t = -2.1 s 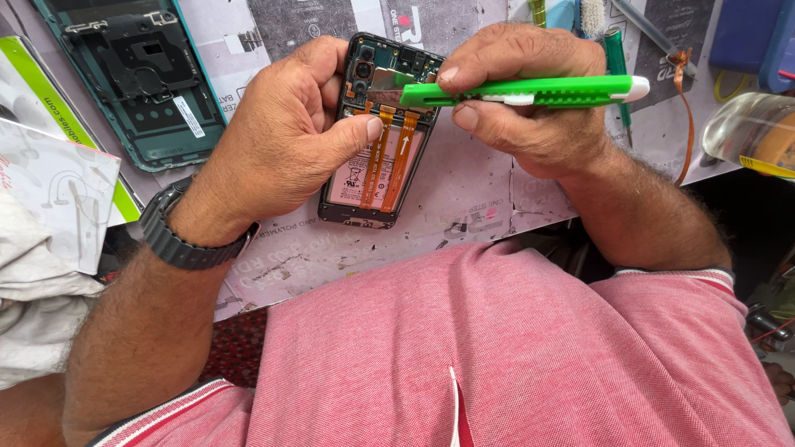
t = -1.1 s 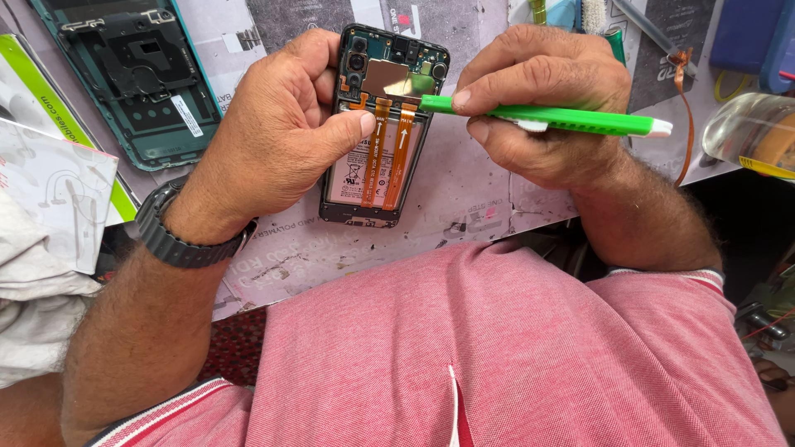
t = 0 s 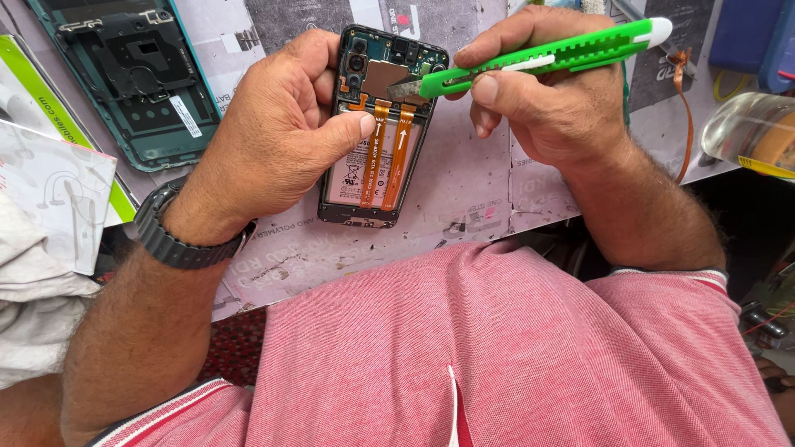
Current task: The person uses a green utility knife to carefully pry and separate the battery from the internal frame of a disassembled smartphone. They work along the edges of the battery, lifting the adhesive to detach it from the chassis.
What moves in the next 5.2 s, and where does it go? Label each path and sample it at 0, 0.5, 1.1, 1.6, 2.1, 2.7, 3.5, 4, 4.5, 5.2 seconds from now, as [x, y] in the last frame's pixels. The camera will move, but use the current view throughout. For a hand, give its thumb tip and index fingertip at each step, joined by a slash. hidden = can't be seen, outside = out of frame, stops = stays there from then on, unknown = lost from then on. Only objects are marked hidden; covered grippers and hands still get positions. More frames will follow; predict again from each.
opened smartphone with exposed battery: [378, 127] [378, 128] [377, 126] [378, 126] [381, 127] [379, 126] [360, 119] stops
green utility knife: [537, 61] [542, 69] [540, 83] [537, 61] [536, 66] [550, 73] [559, 78] [554, 60] [558, 75] [553, 70]
left hand: [369, 121]/[375, 66] [369, 121]/[374, 66] [367, 118]/[374, 65] [369, 117]/[376, 63] [369, 119]/[377, 64] [364, 132]/[376, 61] [381, 119]/[348, 47] [380, 116]/[350, 45] [383, 113]/[349, 45] [368, 110]/[348, 45]
right hand: [483, 83]/[477, 66] [481, 90]/[475, 64] [476, 97]/[470, 70] [489, 81]/[480, 65] [489, 86]/[481, 68] [498, 101]/[491, 70] [492, 92]/[494, 66] [504, 78]/[499, 58] [502, 84]/[501, 62] [512, 89]/[502, 64]

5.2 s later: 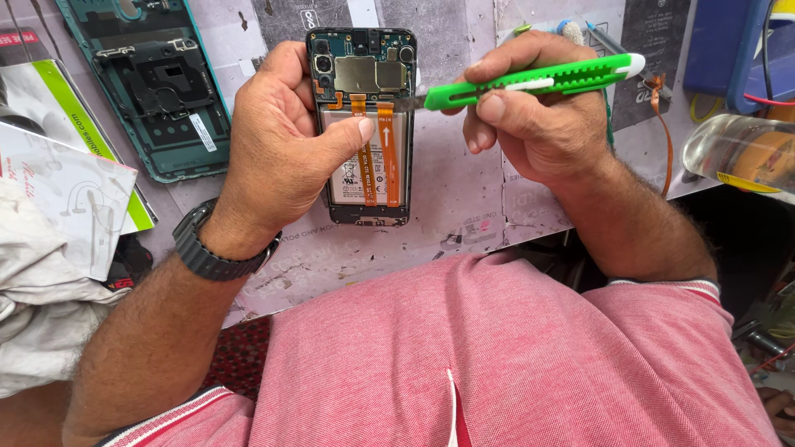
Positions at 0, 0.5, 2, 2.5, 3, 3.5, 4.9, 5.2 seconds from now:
opened smartphone with exposed battery: [364, 127] [361, 126] [422, 305] [422, 305] [422, 305] [417, 232] [395, 107] [397, 119]
green utility knife: [528, 83] [567, 95] [520, 169] stops
clear spray bottle: [742, 153] [742, 153] hidden [503, 142] [494, 124] [525, 111] [520, 81] [518, 91]
left hand: [368, 125]/[350, 69] [367, 127]/[349, 71] [341, 102]/[328, 47] [458, 286]/[471, 110] [466, 207]/[418, 119] [466, 233]/[465, 112] [415, 139]/[343, 57] [407, 154]/[344, 64]
right hand: [495, 103]/[485, 81] [505, 108]/[507, 78] unknown

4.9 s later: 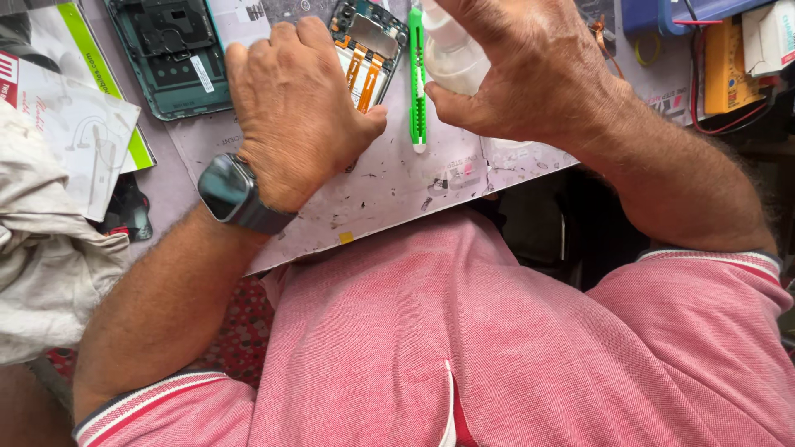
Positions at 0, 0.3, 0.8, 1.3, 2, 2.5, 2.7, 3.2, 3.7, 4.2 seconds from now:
opened smartphone with exposed battery: [354, 72] [358, 84] [350, 89] [366, 92] [356, 85] [366, 90] [366, 90] [361, 92] [352, 87] [351, 84]
clear spray bottle: [455, 52] [455, 56] [465, 66] [456, 82] [480, 94] [468, 94] [469, 86] [491, 65] [504, 83] [496, 102]
left hand: [379, 112]/[312, 38] [373, 124]/[314, 47] [371, 101]/[337, 59] [380, 92]/[365, 63] [366, 83]/[359, 54] [373, 92]/[359, 67] [375, 93]/[360, 67] [369, 94]/[356, 67] [360, 90]/[352, 63] [360, 87]/[348, 62]
right hand: [444, 84]/outside [442, 84]/outside [443, 89]/outside [442, 99]/[430, 18] [458, 114]/[451, 28] [440, 114]/[447, 32] [442, 106]/[454, 24] [465, 92]/outside [473, 111]/[497, 19] [463, 125]/[490, 44]

